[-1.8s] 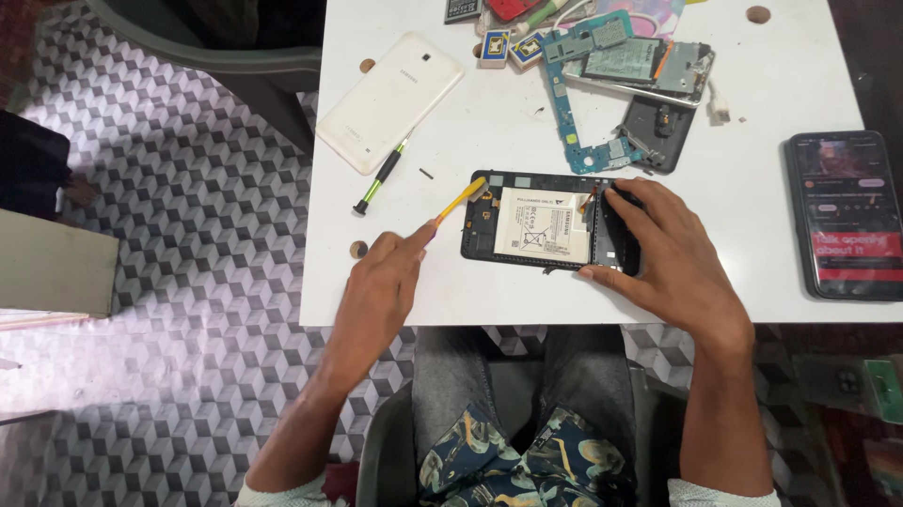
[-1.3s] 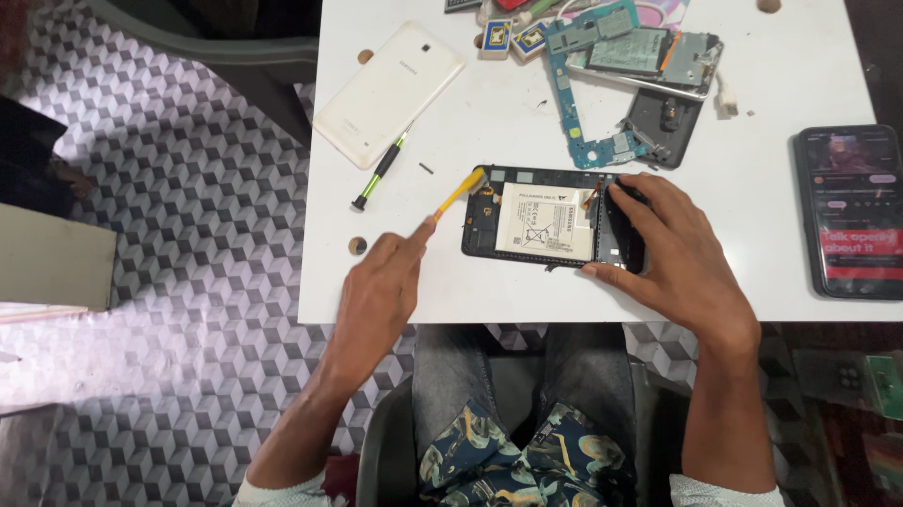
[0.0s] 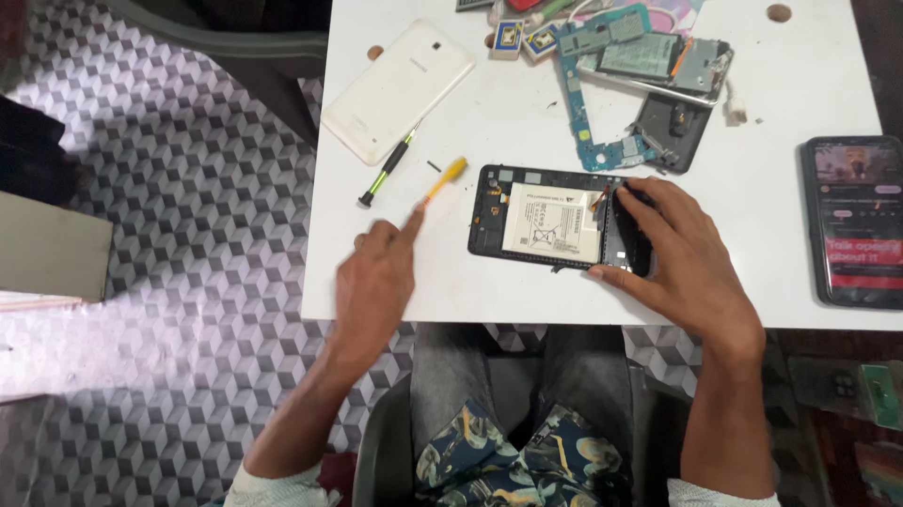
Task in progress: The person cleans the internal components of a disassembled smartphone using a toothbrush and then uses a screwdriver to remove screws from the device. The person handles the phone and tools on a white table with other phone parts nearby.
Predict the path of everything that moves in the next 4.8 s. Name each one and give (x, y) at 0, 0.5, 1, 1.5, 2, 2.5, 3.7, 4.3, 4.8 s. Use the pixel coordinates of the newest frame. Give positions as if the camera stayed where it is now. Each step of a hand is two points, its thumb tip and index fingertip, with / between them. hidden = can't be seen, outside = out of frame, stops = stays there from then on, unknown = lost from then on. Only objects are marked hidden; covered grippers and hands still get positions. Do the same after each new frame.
yellow and purple toothbrush: (426, 199) (429, 197) (446, 220) (438, 226) (423, 244) (429, 270) (435, 209) (431, 198) (481, 239)
left hand: (405, 253)/(420, 218) (411, 252)/(425, 215) (416, 262)/(436, 228) (419, 272)/(431, 234) (406, 304)/(414, 268) (405, 317)/(415, 281) (410, 250)/(426, 216) (419, 242)/(429, 209) (455, 277)/(470, 234)

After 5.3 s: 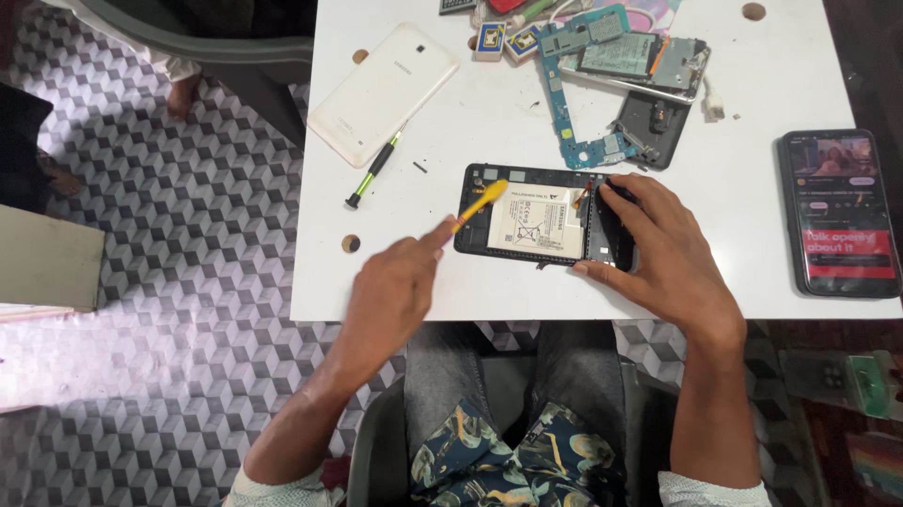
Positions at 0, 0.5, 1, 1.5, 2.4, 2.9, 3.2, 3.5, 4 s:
yellow and purple toothbrush: (457, 223) (439, 213) (430, 211) (423, 241) (433, 213) (439, 286) (479, 317) (473, 231) (584, 268)
left hand: (430, 245)/(443, 212) (423, 245)/(430, 204) (414, 248)/(419, 209) (404, 279)/(416, 232) (413, 251)/(421, 209) (411, 315)/(428, 273) (439, 327)/(447, 304) (452, 276)/(457, 228) (551, 313)/(572, 263)
right hand: (577, 273)/(607, 191) (578, 273)/(605, 190) (580, 271)/(606, 190) (579, 272)/(608, 189) (577, 273)/(605, 189) (580, 273)/(609, 189) (573, 274)/(600, 191) (582, 281)/(615, 187) (669, 231)/(662, 182)

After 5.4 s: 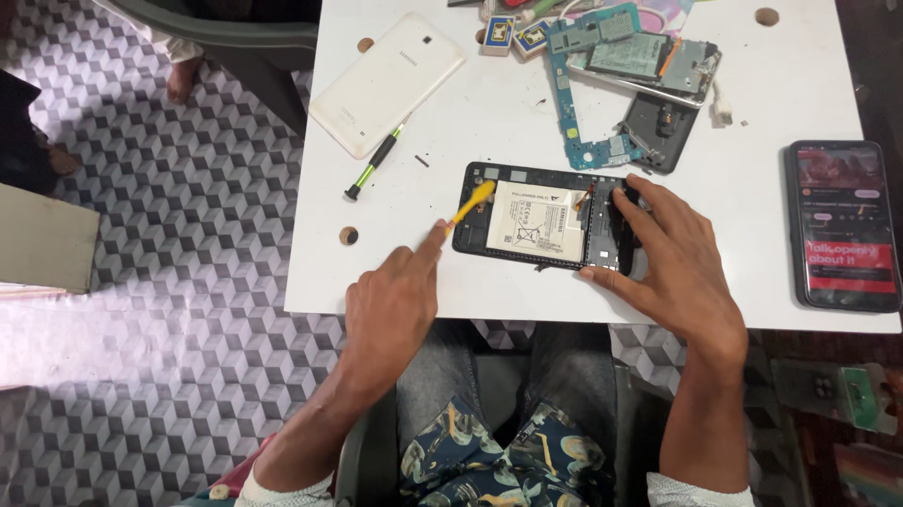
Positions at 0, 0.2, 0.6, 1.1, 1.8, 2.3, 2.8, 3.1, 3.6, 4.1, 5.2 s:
yellow and purple toothbrush: (451, 224) (449, 221) (399, 182) (411, 172) (431, 158) (437, 193) (434, 209) (440, 221) (427, 196) (436, 204) (418, 162)
left hand: (424, 253)/(428, 215) (426, 249)/(431, 213) (390, 223)/(390, 187) (406, 219)/(412, 171) (414, 205)/(428, 159) (418, 228)/(425, 192) (419, 243)/(428, 198) (425, 260)/(434, 211) (410, 240)/(421, 194) (424, 242)/(427, 201) (412, 184)/(407, 150)

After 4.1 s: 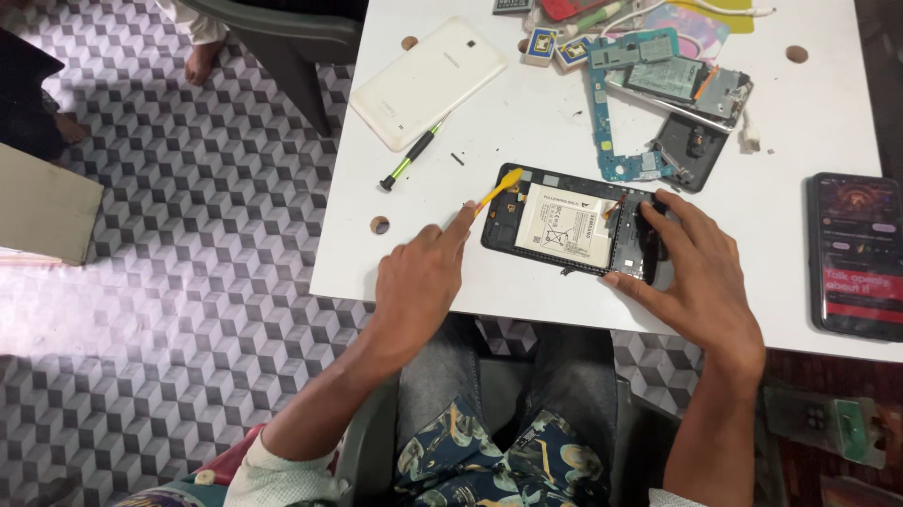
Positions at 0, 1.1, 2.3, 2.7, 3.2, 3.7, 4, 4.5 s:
yellow and purple toothbrush: (478, 207) (465, 166) (464, 185) stops
green and black screwdriver: (411, 155) (411, 155) (434, 144) (452, 136) (489, 139) (480, 155) (474, 162) (473, 163)
left hand: (458, 244)/(465, 204) (451, 187)/(451, 154) (426, 171)/(425, 147) (437, 109)/(443, 116) (488, 123)/(498, 131) (509, 182)/(505, 169) stops

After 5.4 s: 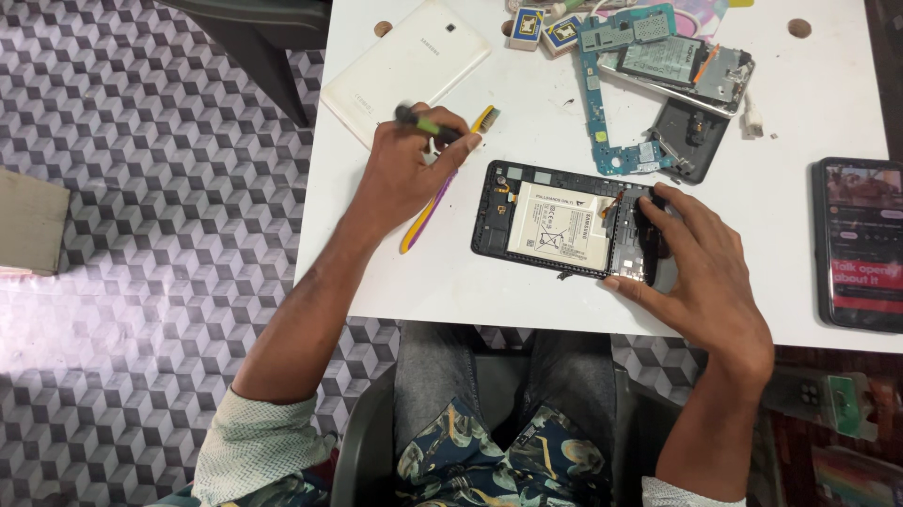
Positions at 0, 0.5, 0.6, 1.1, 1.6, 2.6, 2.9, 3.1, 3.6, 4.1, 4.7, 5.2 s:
green and black screwdriver: (440, 131) (447, 114) (439, 103) (402, 78) (405, 295) (429, 272) (433, 268) (434, 267) (435, 267) (435, 268) (460, 299) (471, 305)
opened black tablet with white battery: (564, 223) (564, 224) (562, 223) (566, 229) (559, 232) (551, 241) (547, 238) (545, 237) stops
left hand: (479, 140)/(471, 145) (453, 124)/(424, 153) (449, 113)/(422, 139) (428, 81)/(415, 104) (437, 281)/(432, 264) (457, 259)/(452, 245) (455, 260)/(452, 239) (456, 259)/(455, 236) (456, 260)/(455, 240) (458, 261)/(455, 241) (481, 297)/(488, 275) (492, 295)/(496, 275)
right hand: (607, 288)/(645, 203) (605, 290)/(645, 205) (606, 291)/(645, 207) (595, 316)/(650, 202) (590, 305)/(645, 212) (593, 306)/(624, 229) (601, 287)/(619, 234) (604, 289)/(620, 238) (641, 264)/(620, 238) (631, 267)/(620, 242) (620, 266)/(616, 241) (619, 269)/(616, 245)

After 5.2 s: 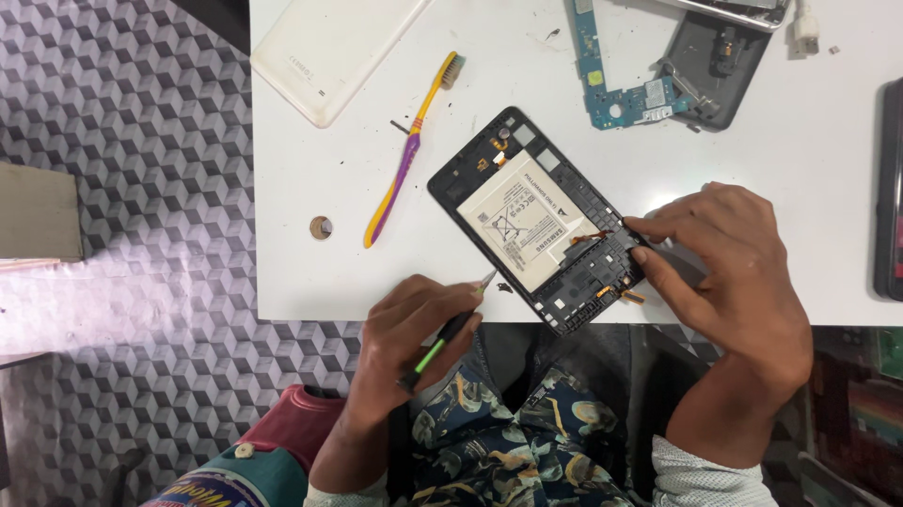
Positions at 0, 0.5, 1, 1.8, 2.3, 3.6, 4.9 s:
green and black screwdriver: (449, 332) (443, 324) (437, 315) (405, 279) (437, 282) (468, 195) (454, 190)
opened black tablet with white battery: (536, 220) (536, 222) (536, 223) (543, 222) (542, 248) (544, 207) (516, 206)
left hand: (476, 313)/(476, 293) (479, 310)/(477, 290) (476, 298)/(470, 283) (442, 262)/(445, 246) (489, 289)/(470, 258) (476, 238)/(493, 185) (512, 300)/(476, 236)
right hand: (642, 254)/(637, 224) (642, 256)/(638, 228) (643, 253)/(639, 225) (634, 281)/(637, 228) (673, 246)/(665, 226) (648, 303)/(614, 288) (699, 230)/(697, 179)

